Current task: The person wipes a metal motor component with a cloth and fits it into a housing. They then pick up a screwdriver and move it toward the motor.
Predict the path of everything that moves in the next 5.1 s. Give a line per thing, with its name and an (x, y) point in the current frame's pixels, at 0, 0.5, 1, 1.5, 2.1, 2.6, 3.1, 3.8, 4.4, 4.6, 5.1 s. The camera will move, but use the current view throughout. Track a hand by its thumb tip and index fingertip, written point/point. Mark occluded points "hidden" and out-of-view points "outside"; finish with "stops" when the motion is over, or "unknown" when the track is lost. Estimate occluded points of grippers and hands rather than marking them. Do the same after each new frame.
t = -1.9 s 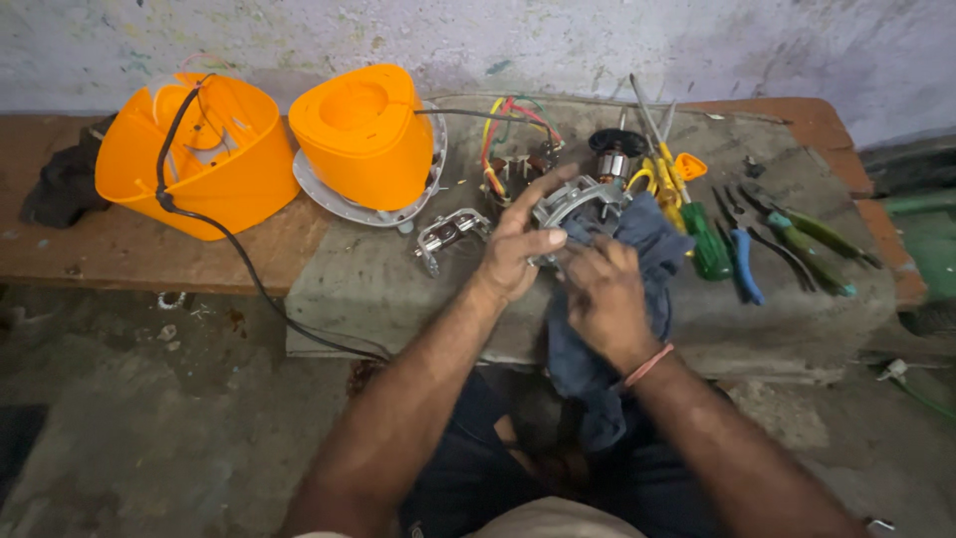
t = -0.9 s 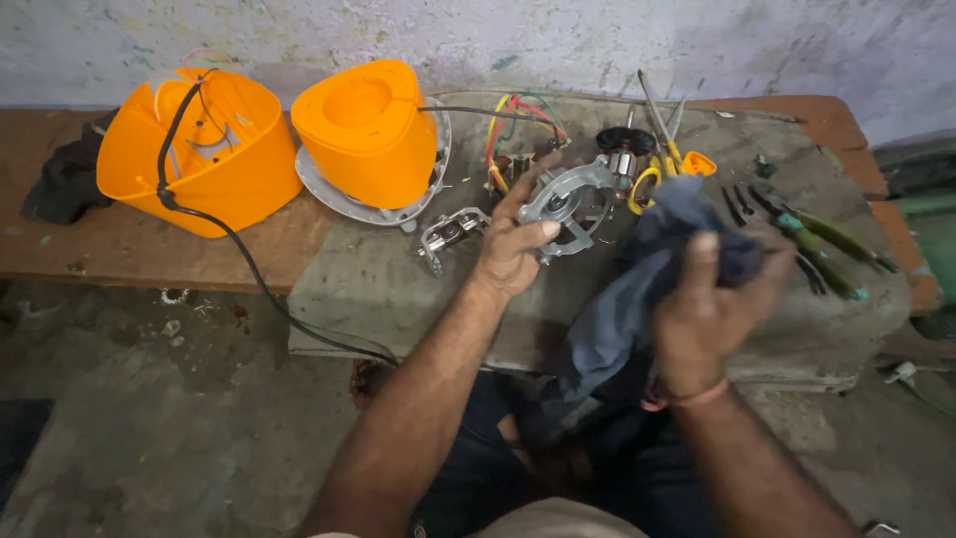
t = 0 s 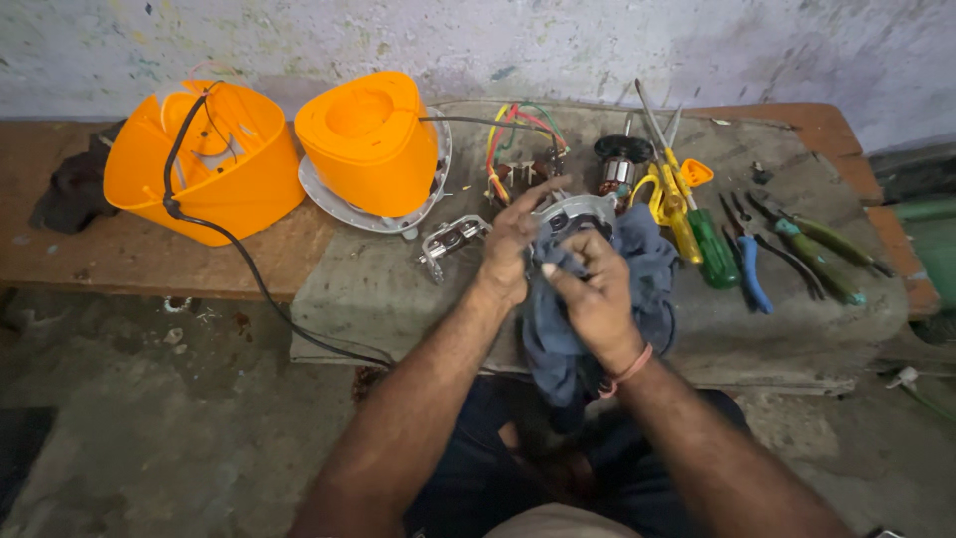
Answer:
blue-grey cloth: (605, 302) (623, 300) (601, 307) (623, 295) (630, 293) (604, 300) (606, 304) (612, 299) (627, 291) (637, 298) (637, 294)
left hand: (535, 222)/(564, 182) (527, 213)/(556, 178) (523, 216)/(553, 177) (513, 214)/(552, 180) (544, 223)/(565, 183) (531, 215)/(550, 183) (508, 205)/(556, 184) (502, 198)/(551, 188) (505, 195)/(551, 187) (510, 199)/(547, 186) (511, 200)/(552, 182)
right hand: (547, 266)/(556, 254) (529, 269)/(539, 228) (560, 261)/(554, 237) (535, 289)/(525, 247) (557, 278)/(553, 265) (567, 304)/(550, 264) (627, 285)/(625, 255) (581, 310)/(549, 275) (573, 307)/(579, 290) (557, 304)/(557, 273) (680, 242)/(679, 237)

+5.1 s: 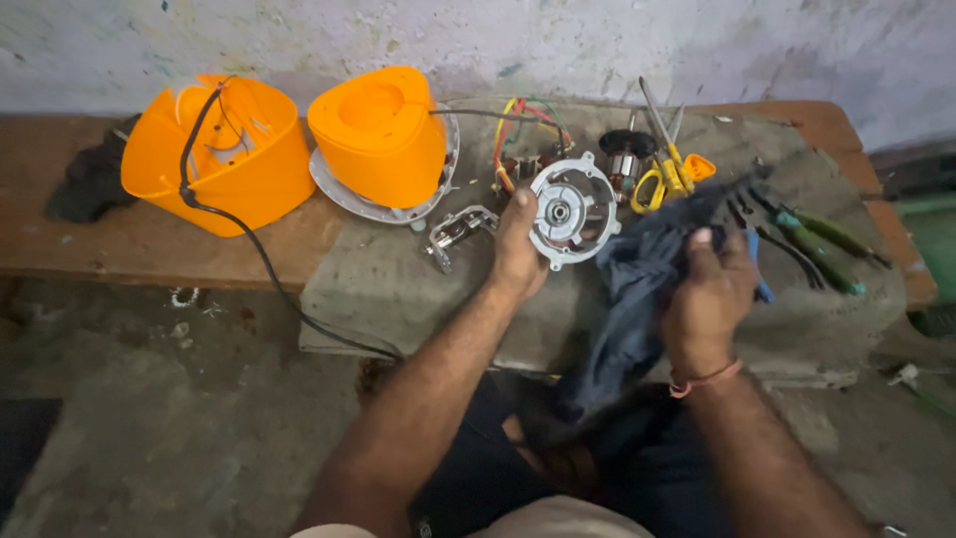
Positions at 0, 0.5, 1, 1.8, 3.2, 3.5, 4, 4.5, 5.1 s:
round silver motor end cover: (571, 211) (562, 258) (587, 226) (576, 250) (562, 239) (589, 234) (611, 248) (609, 256) (593, 246)
blue-grey cloth: (642, 287) (620, 294) (603, 304) (613, 295) (617, 298) (633, 284) (658, 284) stops
left hand: (520, 193)/(560, 177) (566, 222)/(580, 207) (578, 225)/(586, 198) (572, 221)/(583, 197) (562, 207)/(585, 200) (562, 203)/(583, 198) (603, 257)/(597, 190) (611, 272)/(586, 194) (588, 268)/(583, 194)
right hand: (685, 236)/(684, 231) (598, 244)/(592, 203) (612, 221)/(633, 228) (605, 222)/(607, 201) (577, 281)/(571, 248) (593, 309)/(563, 291) (733, 263)/(735, 252) (752, 244)/(742, 243) (780, 239)/(776, 238)

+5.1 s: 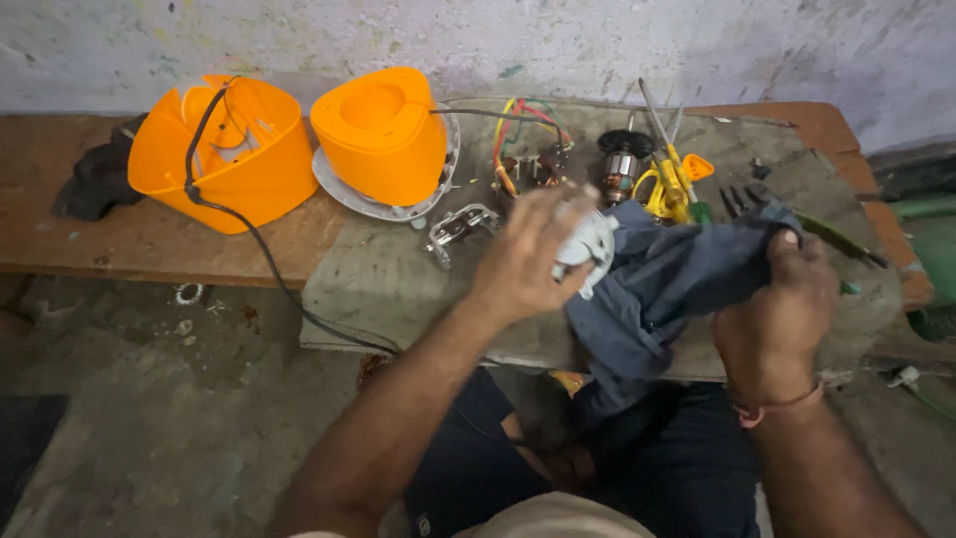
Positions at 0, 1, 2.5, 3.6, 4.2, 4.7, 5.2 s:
round silver motor end cover: (589, 244) hidden hidden hidden (553, 267) (561, 227) (570, 249)
blue-grey cloth: (657, 284) (608, 254) (602, 266) (573, 263) (555, 256) (595, 265) (573, 296)
left hand: (584, 265)/(578, 191) (568, 274)/(528, 181) (556, 264)/(534, 181) (567, 261)/(526, 179) (583, 285)/(533, 179) (578, 281)/(532, 177) (576, 276)/(527, 179)
right hand: (774, 237)/(771, 236) (557, 305)/(554, 263) (532, 292)/(555, 238) (571, 290)/(580, 219) (574, 304)/(578, 224) (577, 325)/(555, 236) (617, 323)/(593, 278)

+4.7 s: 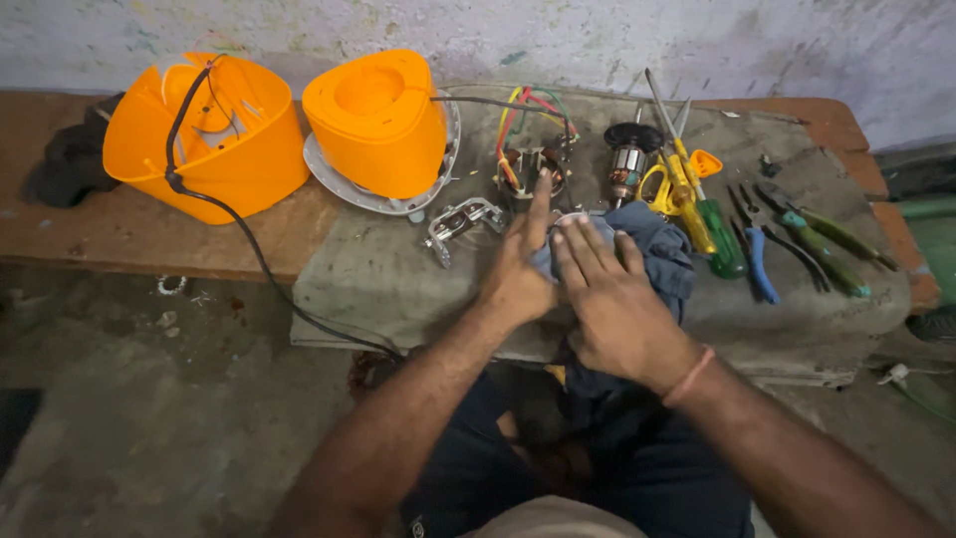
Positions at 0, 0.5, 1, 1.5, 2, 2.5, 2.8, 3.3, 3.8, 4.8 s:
round silver motor end cover: (568, 224) (577, 247) (561, 234) (555, 231) (565, 233) (566, 241) (572, 255) (581, 247) (593, 235) (592, 239)
blue-grey cloth: (635, 276) (611, 308) (619, 308) (750, 301) (839, 217) (767, 246) (756, 257) stops
yellow-handled screwdriver: (683, 194) (683, 194) (683, 194) (683, 194) (683, 194) (683, 194) (683, 194) (720, 177) (715, 156) (629, 119)
left hand: (583, 280)/(540, 172) (582, 275)/(534, 174) (573, 248)/(503, 161) (556, 234)/(500, 166) (565, 241)/(520, 172) (569, 253)/(530, 177) (577, 279)/(548, 186) (587, 274)/(561, 177) (602, 260)/(570, 168) (603, 252)/(583, 187)
right hand: (582, 326)/(562, 233) (624, 324)/(600, 278) (637, 322)/(625, 286) (839, 238)/(833, 240) (876, 158)/(881, 141) (768, 192)/(765, 142) (717, 225)/(679, 194) (725, 174)/(716, 142) (695, 179)/(699, 157) (613, 153)/(610, 147)

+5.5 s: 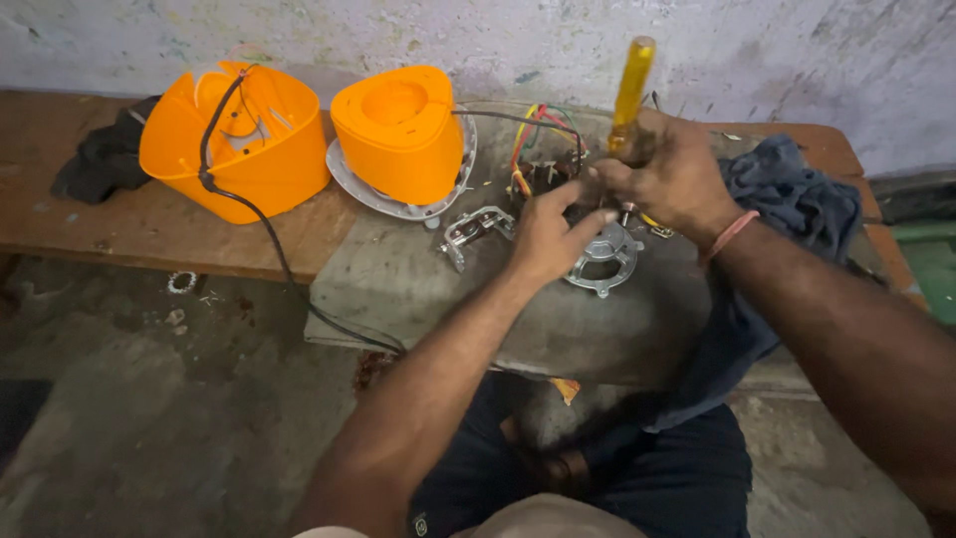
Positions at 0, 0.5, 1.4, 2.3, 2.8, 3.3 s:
yellow-handled screwdriver: (620, 138) (625, 128) (620, 132) (629, 133) (717, 80) (678, 155)
left hand: (605, 214)/(601, 192) (602, 205)/(603, 192) (591, 203)/(601, 191) (608, 259)/(582, 174) (607, 262)/(584, 175) (605, 266)/(616, 214)
right hand: (599, 174)/(605, 156) (621, 106)/(625, 45) (607, 113)/(613, 64) (615, 115)/(620, 69) (723, 36)/(733, 12) (693, 121)/(703, 75)

